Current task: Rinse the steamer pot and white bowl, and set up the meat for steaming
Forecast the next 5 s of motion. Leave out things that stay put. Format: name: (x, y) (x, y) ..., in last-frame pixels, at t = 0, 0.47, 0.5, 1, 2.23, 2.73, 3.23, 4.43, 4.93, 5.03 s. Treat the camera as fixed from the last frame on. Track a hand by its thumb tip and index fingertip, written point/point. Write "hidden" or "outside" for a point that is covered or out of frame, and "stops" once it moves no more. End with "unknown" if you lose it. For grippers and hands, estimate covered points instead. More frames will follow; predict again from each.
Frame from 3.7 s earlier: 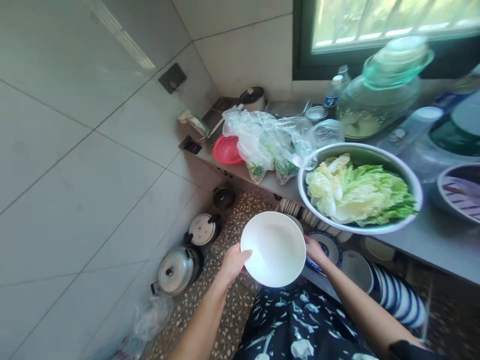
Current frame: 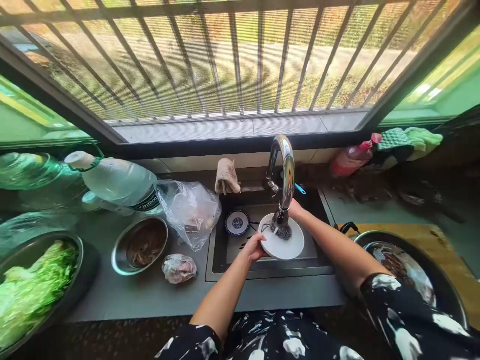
white bowl: (281, 237) (278, 245) (278, 245) (271, 254) (267, 250) (267, 248) (265, 247) (248, 235) (255, 236) (252, 234)
steel wool scrubber: hidden (277, 240) (276, 240) (263, 255) (247, 236) (251, 234) (255, 231) (255, 253) (268, 248) (265, 248)
left hand: (265, 241)/(269, 232) (260, 246)/(267, 241) (260, 246)/(266, 240) (253, 257)/(260, 249) (250, 262)/(257, 247) (253, 263)/(256, 247) (251, 264)/(253, 241) (233, 235)/(235, 229) (244, 234)/(243, 226) (245, 237)/(244, 226)

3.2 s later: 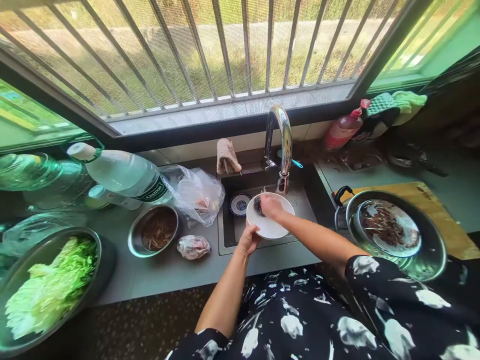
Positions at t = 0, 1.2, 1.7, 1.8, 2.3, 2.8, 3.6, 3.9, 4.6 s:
white bowl: (270, 215) (253, 208) (259, 210) (257, 208) (260, 203) (257, 209) (253, 209) (255, 213) (251, 211)
steel wool scrubber: (259, 205) (261, 224) (272, 219) (269, 219) (274, 207) (267, 220) (263, 224) (266, 206) (261, 199)
left hand: (259, 229)/(258, 212) (239, 210)/(240, 205) (249, 208)/(247, 202) (250, 210)/(248, 202) (251, 212)/(243, 201) (250, 213)/(242, 205) (246, 217)/(235, 211) (243, 216)/(237, 206) (240, 213)/(238, 201)
right hand: (261, 206)/(260, 205) (262, 229)/(261, 226) (271, 224)/(273, 225) (269, 224)/(271, 225) (269, 220)/(266, 220) (271, 222)/(268, 222) (261, 226)/(263, 228) (271, 213)/(267, 214) (269, 209)/(262, 209)

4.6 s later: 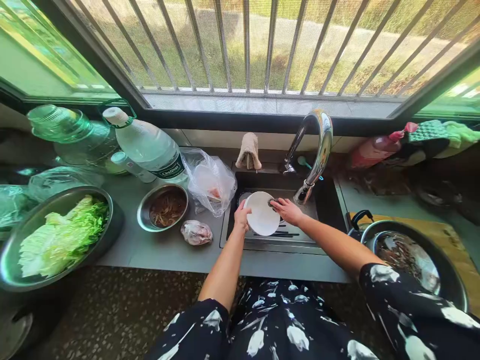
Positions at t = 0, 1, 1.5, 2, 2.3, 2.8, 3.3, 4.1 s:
white bowl: (262, 213) (265, 220) (271, 222) (269, 218) (270, 221) (273, 219) (276, 216) (271, 212)
left hand: (250, 212)/(249, 200) (253, 216)/(256, 204) (256, 219)/(260, 207) (255, 218)/(257, 205) (257, 218)/(259, 204) (262, 217)/(261, 207) (259, 212)/(262, 208) (260, 205)/(254, 201)

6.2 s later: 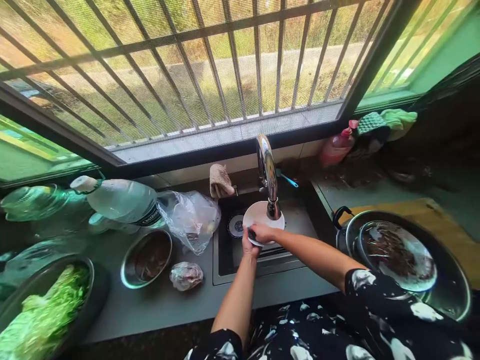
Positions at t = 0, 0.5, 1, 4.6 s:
left hand: (247, 225)/(255, 220) (256, 222)/(251, 217) (268, 227)/(263, 211) (262, 225)/(261, 221)

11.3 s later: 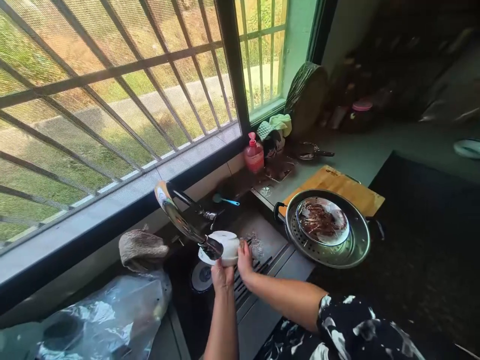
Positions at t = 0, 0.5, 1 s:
white bowl: (221, 248) (224, 258) (228, 258)
left hand: (221, 250)/(219, 245) (223, 258)/(221, 254) (205, 269)/(217, 259)
right hand: (240, 248)/(238, 240) (231, 242)/(225, 238) unknown

